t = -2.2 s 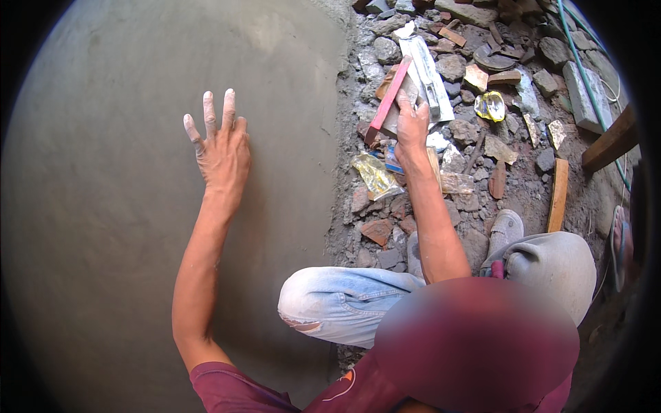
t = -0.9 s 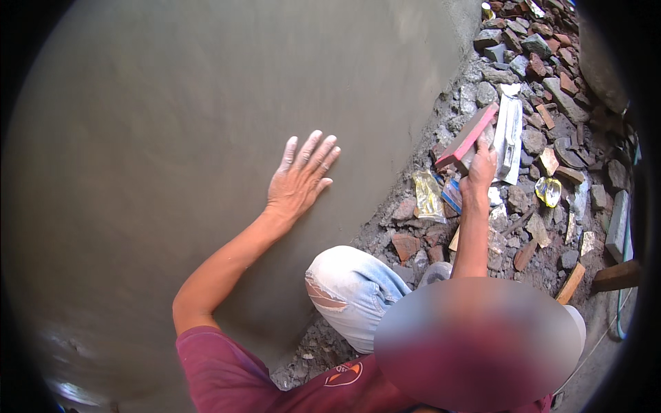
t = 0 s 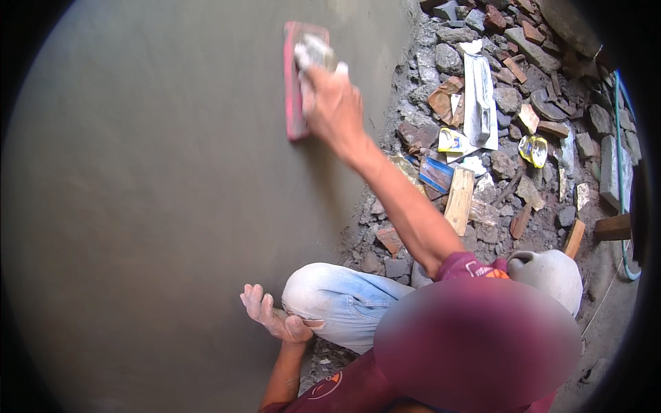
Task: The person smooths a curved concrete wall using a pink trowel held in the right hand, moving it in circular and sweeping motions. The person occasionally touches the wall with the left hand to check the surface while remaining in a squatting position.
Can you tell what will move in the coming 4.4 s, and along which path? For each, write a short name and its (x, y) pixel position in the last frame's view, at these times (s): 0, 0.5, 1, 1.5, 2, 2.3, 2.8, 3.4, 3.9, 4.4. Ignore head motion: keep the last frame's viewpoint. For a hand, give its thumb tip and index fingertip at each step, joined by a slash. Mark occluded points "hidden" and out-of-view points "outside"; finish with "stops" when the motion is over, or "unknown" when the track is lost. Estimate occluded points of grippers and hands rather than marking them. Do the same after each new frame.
pink rectangular plastering trowel: (308, 80) (296, 153) (288, 137) (233, 56) (219, 157) (247, 132) (293, 131) (415, 134) (395, 141) (393, 132)
left hand: (302, 321)/(267, 295) (304, 317)/(271, 287) (300, 310)/(281, 280) (307, 314)/(291, 287) (315, 318)/(293, 291) (309, 321)/(291, 294) (298, 317)/(288, 289) (305, 319)/(295, 286) stops
right hand: (308, 79)/(300, 59) (296, 159)/(282, 133) (298, 140)/(280, 116) (225, 56)/(220, 46) (238, 174)/(207, 156) (259, 147)/(232, 128) (297, 141)/(279, 114) (422, 127)/(416, 129) (403, 135)/(393, 134) (401, 129)/(386, 124)

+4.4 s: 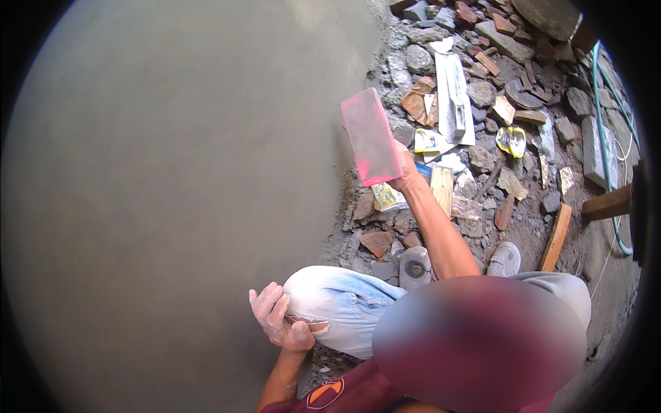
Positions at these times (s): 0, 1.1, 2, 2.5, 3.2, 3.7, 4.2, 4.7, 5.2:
pink rectangular plastering trowel: (372, 136) (263, 143) (295, 128) (293, 28) (281, 80) (294, 37) (305, 127) (266, 143) (251, 80)
left hand: (300, 325)/(284, 295) (290, 326)/(278, 300) (286, 307)/(279, 280) (285, 314)/(278, 289) (287, 303)/(279, 278) (286, 306)/(277, 280) (289, 316)/(278, 288) (286, 328)/(272, 302) (290, 323)/(267, 301)
right hand: (380, 133)/(365, 129) (266, 153)/(279, 118) (294, 119)/(322, 94) (291, 14)/outside (282, 72)/(302, 46) (290, 24)/(316, 5) (301, 118)/(329, 97) (267, 146)/(280, 108) (243, 67)/(265, 34)

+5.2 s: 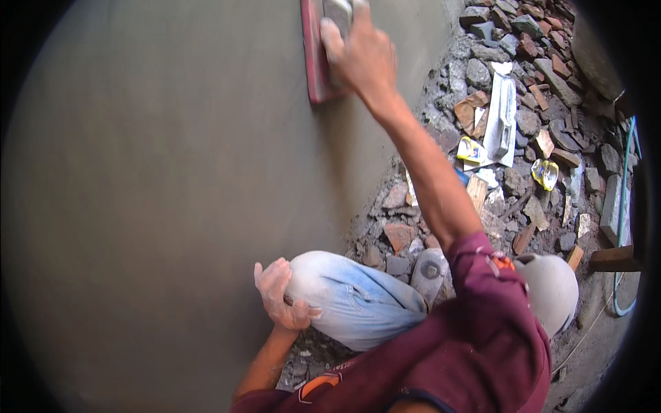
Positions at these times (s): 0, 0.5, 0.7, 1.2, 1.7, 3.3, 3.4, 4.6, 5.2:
pink rectangular plastering trowel: (327, 43) (254, 94) (235, 134) (226, 123) (231, 171) (334, 160) (339, 164) (180, 285) (90, 142)
left hand: (305, 299)/(285, 271) (309, 298)/(287, 271) (308, 307)/(289, 281) (318, 325)/(297, 299) (320, 313)/(301, 289) (292, 291)/(273, 262) (282, 283)/(267, 251) (200, 280)/(165, 297) (106, 155)/(72, 123)
right hand: (324, 28)/(352, 5) (252, 98)/(268, 47) (251, 147)/(235, 106) (223, 132)/(220, 73) (237, 179)/(221, 134) (326, 150)/(342, 108) (336, 153)/(352, 115) (433, 51)/(394, 39) (469, 52)/(437, 37)

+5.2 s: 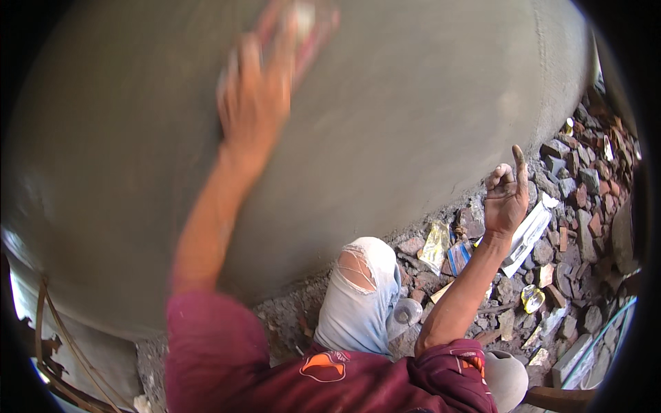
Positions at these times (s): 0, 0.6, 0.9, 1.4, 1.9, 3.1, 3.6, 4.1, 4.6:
pink rectangular plastering trowel: (284, 46) outside outside outside hidden outside hidden outside outside
left hand: (285, 63)/(285, 26) outside outside unknown
right hand: (524, 167)/(512, 147) (538, 185)/(531, 172) (552, 197)/(546, 183) (556, 202)/(551, 188) (558, 202)/(553, 189) (558, 204)/(554, 192) (543, 213)/(539, 203) (563, 224)/(559, 211) (564, 216)/(560, 203)

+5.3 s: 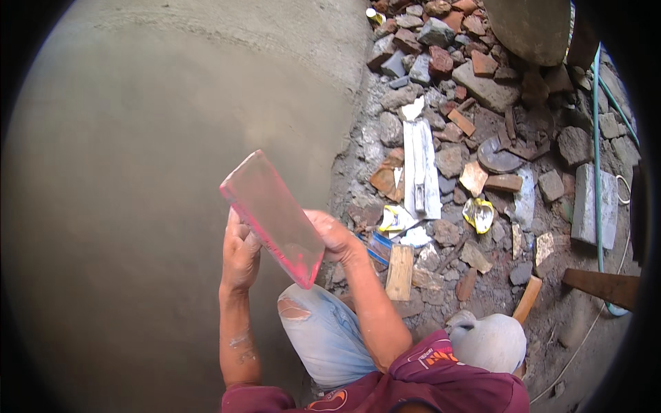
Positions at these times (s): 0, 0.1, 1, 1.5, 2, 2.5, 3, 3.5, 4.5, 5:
pink rectangular plastering trowel: (272, 217) (271, 241) (242, 159) (235, 152) (246, 161) (260, 165) (270, 168) (245, 146) (207, 131) (205, 67)
left hand: (253, 230)/(253, 202) (248, 255)/(260, 228) (292, 345)/(277, 327) (193, 333)/(173, 327) (98, 325)/(79, 317) stops
right hand: (299, 214)/(285, 219) (293, 247)/(276, 235) (239, 160)/(263, 141) (235, 148)/(252, 115) (246, 160)/(261, 129) (260, 161)/(276, 131) (270, 161)/(287, 133) (248, 142)/(263, 113) (210, 131)/(217, 96) (200, 63)/(219, 50)

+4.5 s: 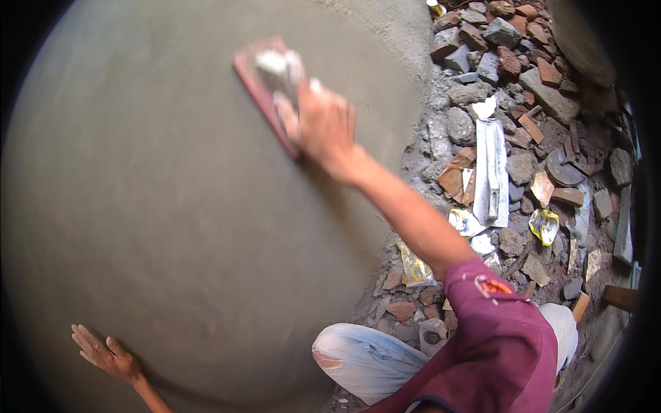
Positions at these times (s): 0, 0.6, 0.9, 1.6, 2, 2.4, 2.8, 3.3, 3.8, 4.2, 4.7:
pink rectangular plastering trowel: (274, 95) (272, 19) (240, 95) outside outside (95, 12) (298, 67) (355, 48) (376, 61) (374, 97) (381, 117)
right hand: (276, 95)/(293, 50) (267, 12)/(289, 4) (248, 96)/(254, 41) outside unknown

